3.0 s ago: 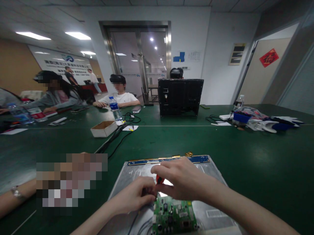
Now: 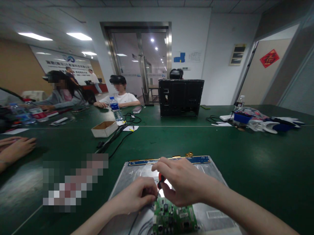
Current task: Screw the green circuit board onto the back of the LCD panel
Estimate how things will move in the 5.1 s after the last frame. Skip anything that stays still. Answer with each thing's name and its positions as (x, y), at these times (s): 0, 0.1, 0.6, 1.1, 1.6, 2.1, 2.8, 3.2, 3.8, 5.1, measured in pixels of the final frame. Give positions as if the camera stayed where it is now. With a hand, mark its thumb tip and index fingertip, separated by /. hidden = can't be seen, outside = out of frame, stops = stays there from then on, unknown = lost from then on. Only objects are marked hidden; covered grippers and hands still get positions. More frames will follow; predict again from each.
right hand: (162, 186)/(154, 176) (162, 186)/(154, 176) (157, 190)/(157, 181) (155, 185)/(158, 180) (163, 187)/(154, 179) (157, 188)/(153, 178) (160, 186)/(154, 176) (156, 185)/(158, 178) (153, 186)/(156, 179) (152, 180)/(158, 175)

